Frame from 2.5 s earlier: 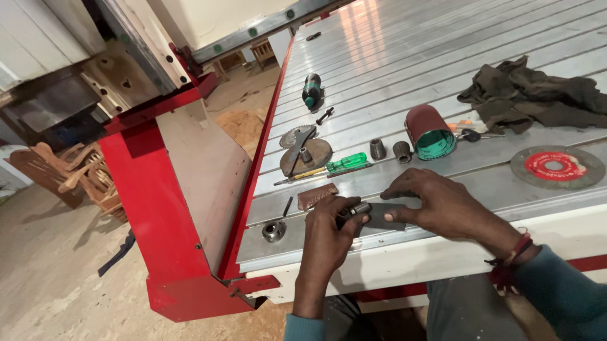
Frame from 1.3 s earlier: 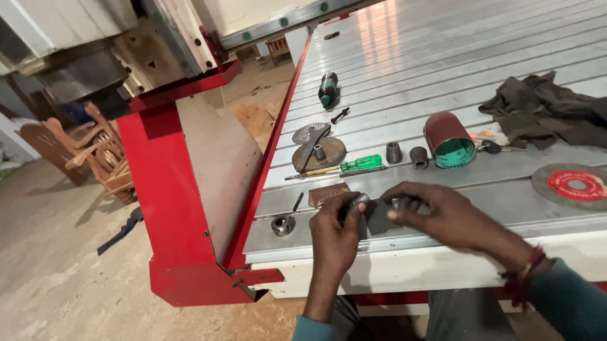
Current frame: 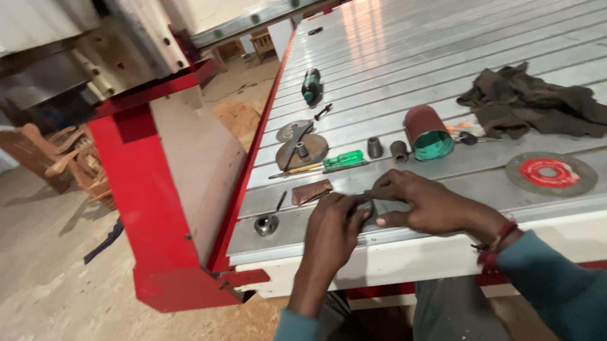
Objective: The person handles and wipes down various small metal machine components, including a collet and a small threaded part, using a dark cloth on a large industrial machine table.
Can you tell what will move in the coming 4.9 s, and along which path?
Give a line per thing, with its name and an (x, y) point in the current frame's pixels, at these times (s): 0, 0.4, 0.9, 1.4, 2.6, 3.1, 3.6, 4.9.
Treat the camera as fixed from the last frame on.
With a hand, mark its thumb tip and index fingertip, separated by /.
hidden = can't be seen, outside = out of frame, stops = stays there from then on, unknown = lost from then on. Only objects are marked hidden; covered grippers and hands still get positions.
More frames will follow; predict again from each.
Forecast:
dark gray emery cloth piece: (373, 214) (366, 211) stops
left hand: (364, 212)/(363, 201) (360, 214)/(359, 201) (355, 223)/(354, 211) (356, 205)/(353, 198) (353, 206)/(350, 203) (356, 218)/(354, 210) (357, 217)/(357, 211) (357, 202)/(352, 198)

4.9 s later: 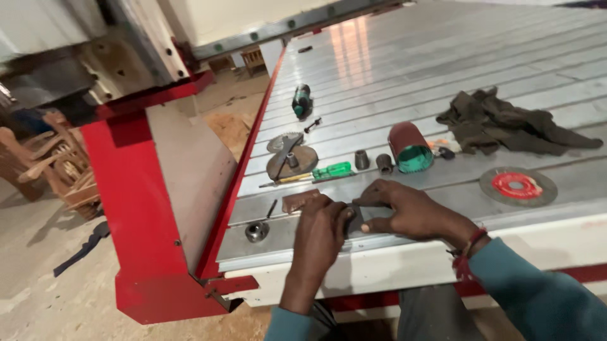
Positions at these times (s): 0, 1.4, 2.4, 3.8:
small steel collet: (348, 213) (347, 214) (351, 226) (348, 214)
left hand: (348, 212)/(343, 208) (346, 214)/(345, 208) (346, 230)/(349, 220) (347, 214)/(345, 215)

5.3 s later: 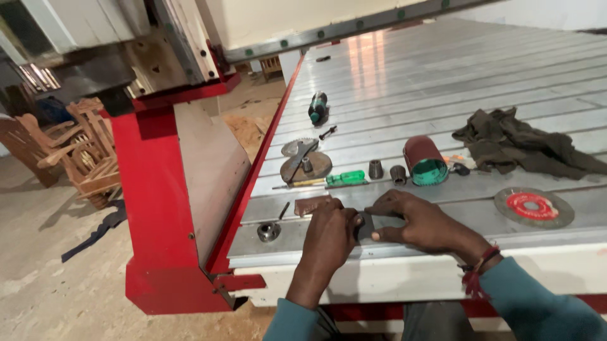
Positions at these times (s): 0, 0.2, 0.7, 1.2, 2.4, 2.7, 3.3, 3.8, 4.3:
left hand: (358, 218)/(356, 217) (359, 223)/(358, 218) (356, 238)/(357, 228) (353, 232)/(353, 223) (355, 225)/(353, 223) (351, 240)/(356, 229) (356, 221)/(353, 223) (359, 224)/(354, 224) (356, 231)/(357, 226)

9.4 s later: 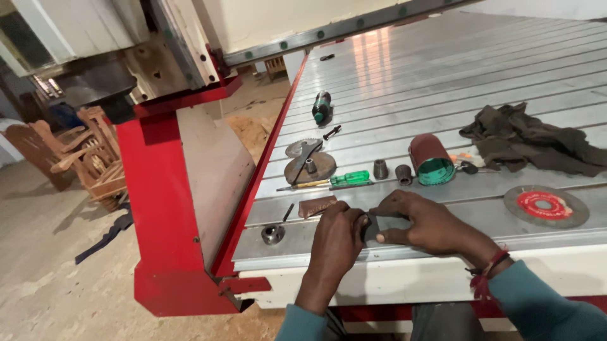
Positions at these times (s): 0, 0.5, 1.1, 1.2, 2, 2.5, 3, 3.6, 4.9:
left hand: (363, 218)/(362, 218) (361, 227)/(362, 223) (362, 234)/(365, 221) (360, 222)/(362, 214) (360, 215)/(359, 209) (363, 219)/(362, 215) (362, 231)/(362, 228) (362, 218)/(358, 220) (361, 222)/(362, 216)

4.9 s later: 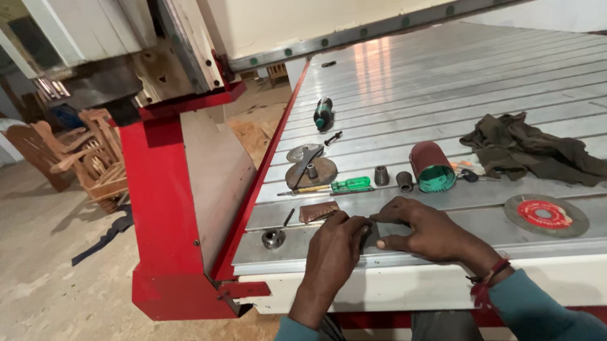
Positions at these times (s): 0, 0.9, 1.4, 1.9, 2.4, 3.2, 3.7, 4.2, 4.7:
small steel collet: (366, 230) (365, 234) (363, 235) (360, 229) (361, 229) (361, 239) (358, 238) (356, 237) (353, 230)
left hand: (363, 229)/(365, 223) (364, 240)/(368, 231) (361, 242)/(362, 233) (359, 226)/(357, 224) (361, 225)/(358, 226) (364, 242)/(364, 230) (362, 243)/(364, 228) (360, 240)/(359, 226) (355, 226)/(353, 224)

